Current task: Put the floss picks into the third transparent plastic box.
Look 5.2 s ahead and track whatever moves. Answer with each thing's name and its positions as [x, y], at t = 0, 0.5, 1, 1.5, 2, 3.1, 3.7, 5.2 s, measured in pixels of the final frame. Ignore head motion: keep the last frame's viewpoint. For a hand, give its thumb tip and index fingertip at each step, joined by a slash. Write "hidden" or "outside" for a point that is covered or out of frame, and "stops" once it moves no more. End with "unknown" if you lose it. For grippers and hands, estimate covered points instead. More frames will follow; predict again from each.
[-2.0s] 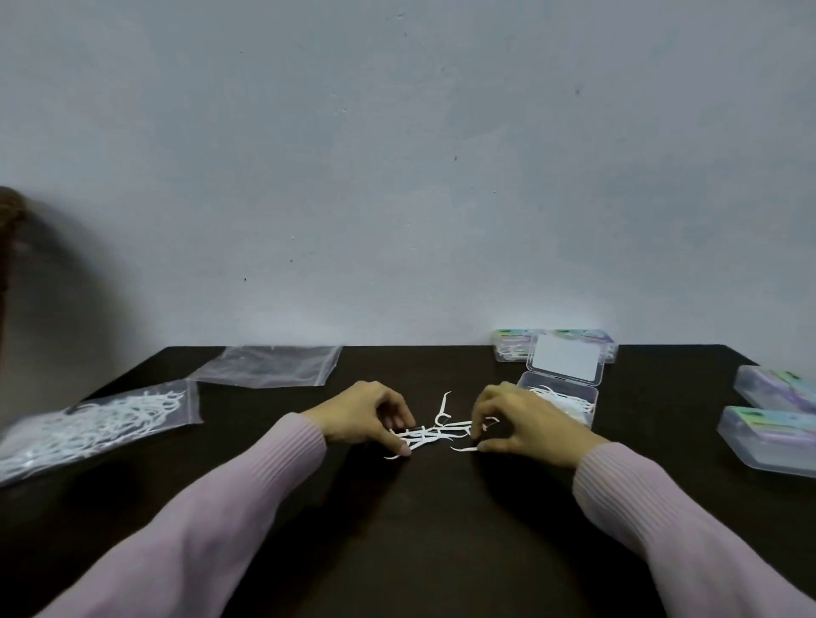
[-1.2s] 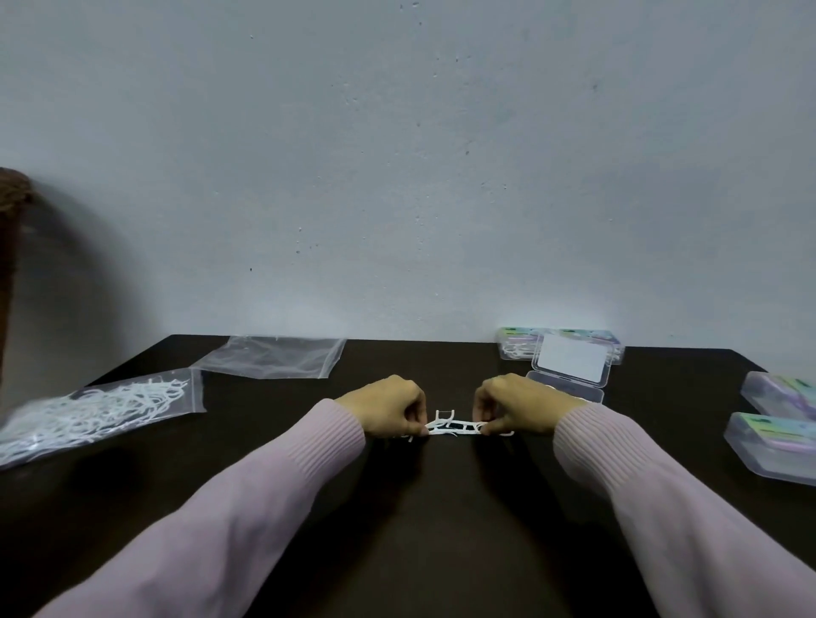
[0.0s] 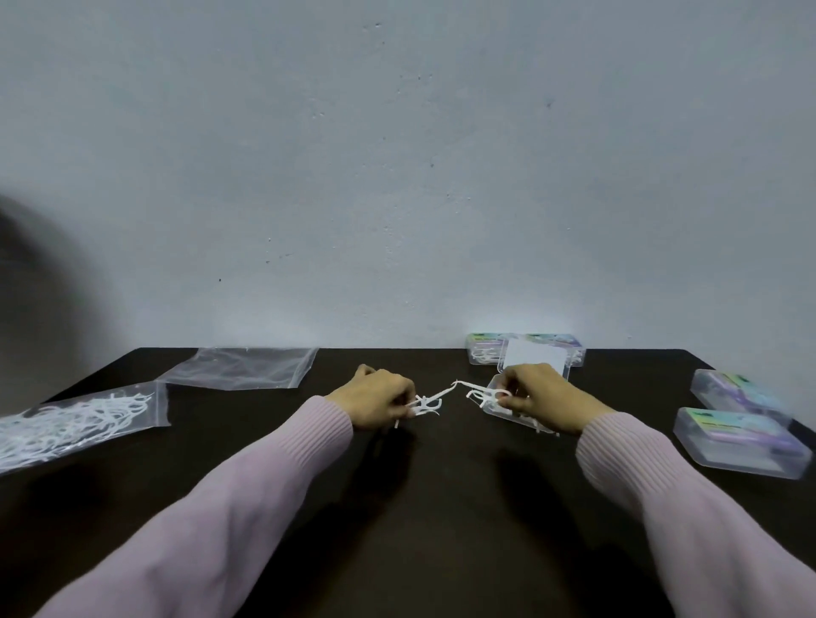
clear plastic box with hinged lid: [528, 378] [528, 378] [528, 378] [528, 378] [528, 378] [525, 398] [529, 406] [524, 415]
small bunch of white floss picks: [459, 398] [513, 379] [534, 380] hidden hidden hidden hidden hidden
single white floss pick: hidden [568, 418] [577, 418] [592, 434] [592, 422] [551, 389] hidden hidden
left hand: [418, 403]/[411, 402] [488, 360]/[484, 362] [527, 372]/[525, 371] [521, 374]/[525, 365] [552, 387]/[564, 383] [505, 375]/[512, 370] [519, 391]/[519, 382] [504, 388]/[496, 354]
right hand: [495, 395]/[495, 393] [531, 389]/[530, 372] [565, 373]/[555, 365] [568, 427]/[578, 421] [582, 414]/[580, 409] [555, 386]/[545, 381] [562, 369]/[551, 365] [554, 399]/[556, 399]

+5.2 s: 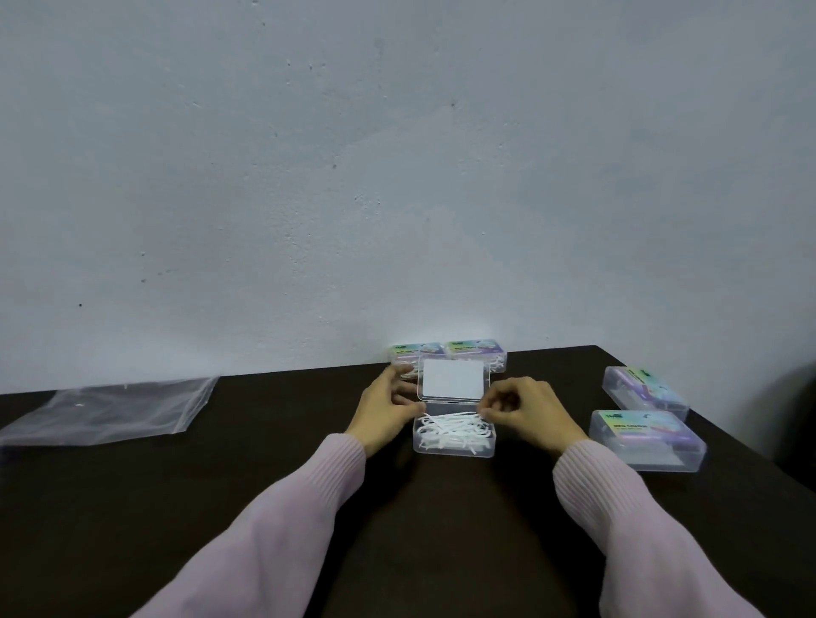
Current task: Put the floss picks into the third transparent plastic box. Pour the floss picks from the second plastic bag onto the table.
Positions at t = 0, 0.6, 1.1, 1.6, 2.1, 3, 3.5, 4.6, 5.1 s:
clear plastic box with hinged lid: [454, 424] [454, 415] [459, 407] [448, 407] [468, 403] stops
clear zip bag of floss picks: hidden hidden hidden outside outside outside outside [149, 453] [212, 443]
left hand: [425, 406]/[416, 369] [411, 376]/[420, 370] [441, 411]/[436, 391] [426, 398]/[422, 376] [344, 404]/[351, 383] outside outside [326, 389]/[307, 369] [368, 404]/[353, 420]
right hand: [476, 414]/[477, 414] [489, 375]/[477, 378] [486, 391]/[480, 379] [474, 384]/[467, 377] [383, 385]/[371, 367] [4, 488]/[12, 481] outside [343, 396]/[321, 398] [358, 415]/[351, 413]

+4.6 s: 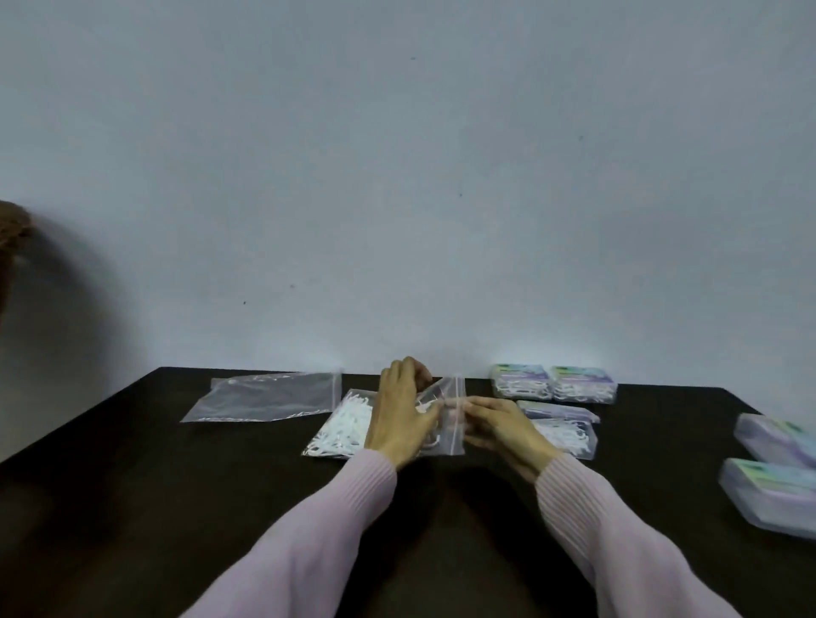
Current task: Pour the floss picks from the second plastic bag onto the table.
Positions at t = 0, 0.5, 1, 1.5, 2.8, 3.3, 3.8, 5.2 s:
clear zip bag of floss picks: [383, 423] [420, 424] [417, 421] [415, 425] [431, 440] [436, 427] [438, 428] [401, 397]
left hand: [445, 396]/[430, 376] [487, 415]/[467, 428] [475, 413]/[465, 434] [468, 412]/[461, 426] [427, 480]/[424, 403] [436, 457]/[429, 399] [443, 456]/[433, 397] [387, 407]/[375, 362]
right hand: [459, 405]/[438, 404] [472, 425]/[465, 422] [471, 423]/[466, 424] [476, 428]/[480, 447] [474, 435]/[466, 425] [468, 446]/[466, 402] [464, 443]/[464, 420] [477, 463]/[473, 457]

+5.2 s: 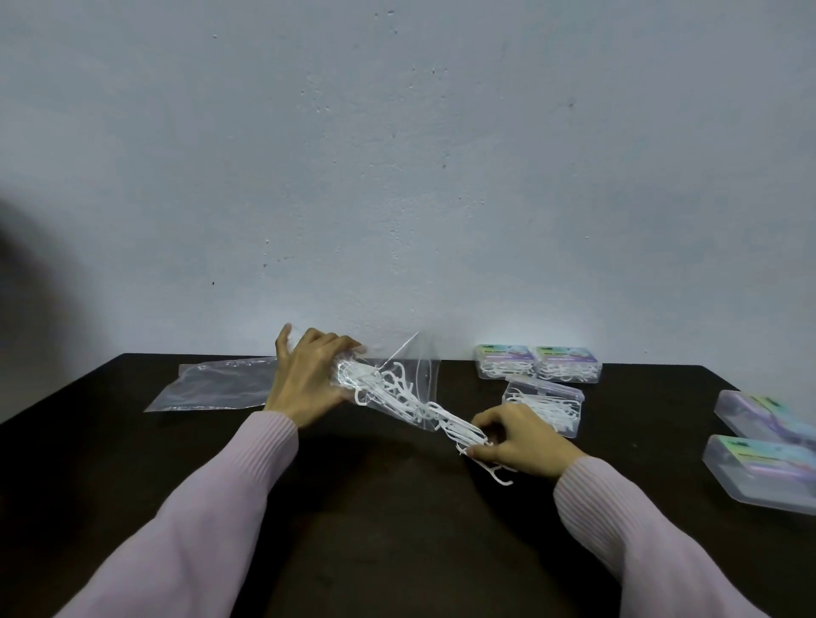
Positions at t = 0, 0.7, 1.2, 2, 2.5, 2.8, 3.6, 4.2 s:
clear zip bag of floss picks: [379, 380] [366, 359] [413, 374] [428, 391] [426, 391] [420, 386] [370, 352] [409, 367]
bunch of white floss picks: [467, 440] [464, 456] stops
bunch of white floss picks: hidden hidden hidden [450, 423] [451, 422] [451, 406] [463, 419] [456, 438]
left hand: [367, 391]/[353, 344] [351, 369]/[342, 328] [415, 405]/[391, 348] [401, 397]/[422, 340] [397, 394]/[417, 340] [381, 400]/[409, 340] [324, 379]/[342, 324] [388, 385]/[373, 327]
right hand: [461, 446]/[457, 440] [472, 445]/[453, 421] [471, 369]/[451, 375] [449, 419]/[461, 442] [448, 421]/[442, 430] [456, 404]/[456, 417] [469, 419]/[475, 431] [472, 380]/[461, 373]

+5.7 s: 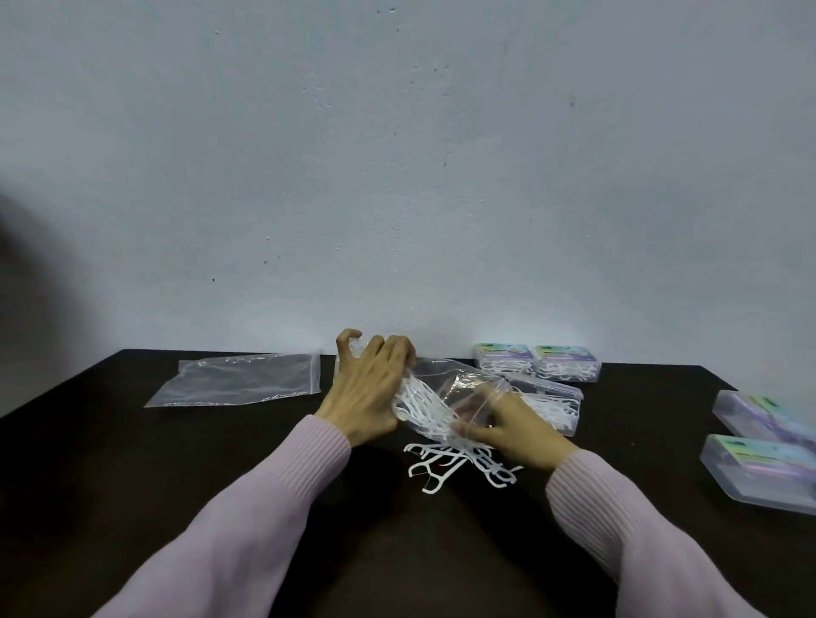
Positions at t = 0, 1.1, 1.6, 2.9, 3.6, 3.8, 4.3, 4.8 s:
clear zip bag of floss picks: [431, 395] [394, 378] [374, 356] [360, 334] [407, 360] [417, 371] [414, 369] [388, 351]
bunch of white floss picks: [445, 423] [451, 414] [455, 433] [459, 433] hidden hidden hidden hidden
left hand: [398, 395]/[411, 356] [372, 378]/[368, 339] [345, 363]/[346, 322] [350, 346]/[327, 312] [383, 376]/[378, 325] [382, 385]/[391, 331] [379, 381]/[389, 329] [357, 358]/[358, 313]
right hand: [449, 422]/[448, 405] [458, 417]/[472, 428] [462, 427]/[461, 421] [474, 419]/[470, 414] [463, 382]/[451, 382] [446, 406]/[446, 391] [448, 418]/[446, 407] [463, 405]/[456, 399]

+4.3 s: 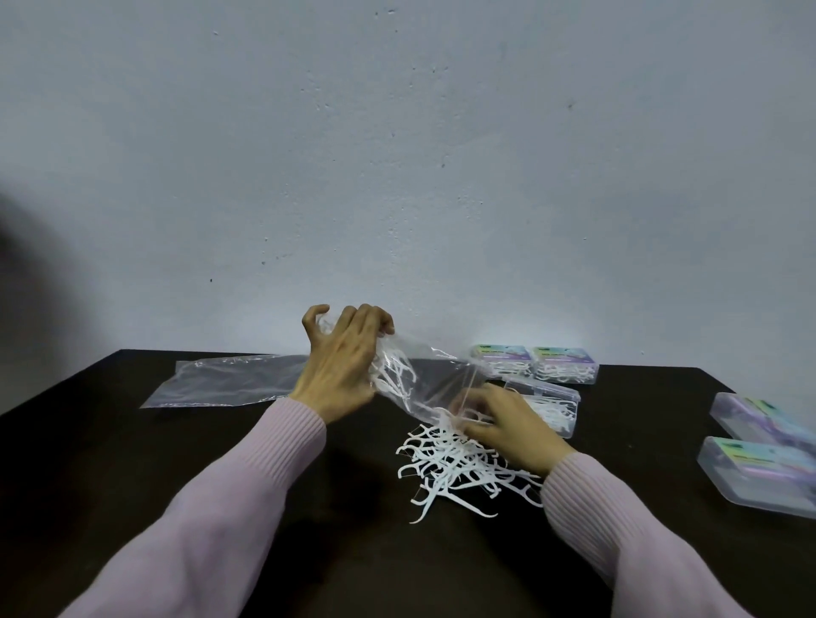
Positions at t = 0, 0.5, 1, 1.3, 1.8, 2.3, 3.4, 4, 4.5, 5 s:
clear zip bag of floss picks: [411, 371] [385, 353] [425, 382] [413, 362] [439, 379] [444, 380] [411, 363] [371, 330] [394, 335] [375, 325]
bunch of white floss picks: hidden hidden hidden hidden hidden [441, 396] [454, 410] [457, 421] [454, 439] hidden
single white floss pick: hidden hidden hidden hidden hidden hidden hidden hidden [442, 386] [461, 394]
left hand: [376, 382]/[386, 330] [354, 359]/[355, 314] [409, 413]/[413, 319] [398, 382]/[380, 317] [407, 393]/[400, 329] [418, 393]/[414, 324] [373, 369]/[358, 309] [338, 343]/[311, 286] [366, 349]/[334, 292] [345, 346]/[315, 290]
right hand: [445, 420]/[443, 409] [460, 407]/[453, 401] [443, 406]/[446, 347] [446, 405]/[452, 335] [439, 404]/[448, 337] [441, 409]/[445, 383] [457, 414]/[458, 398] [460, 429]/[457, 409] [450, 401]/[455, 381] [468, 402]/[467, 395]

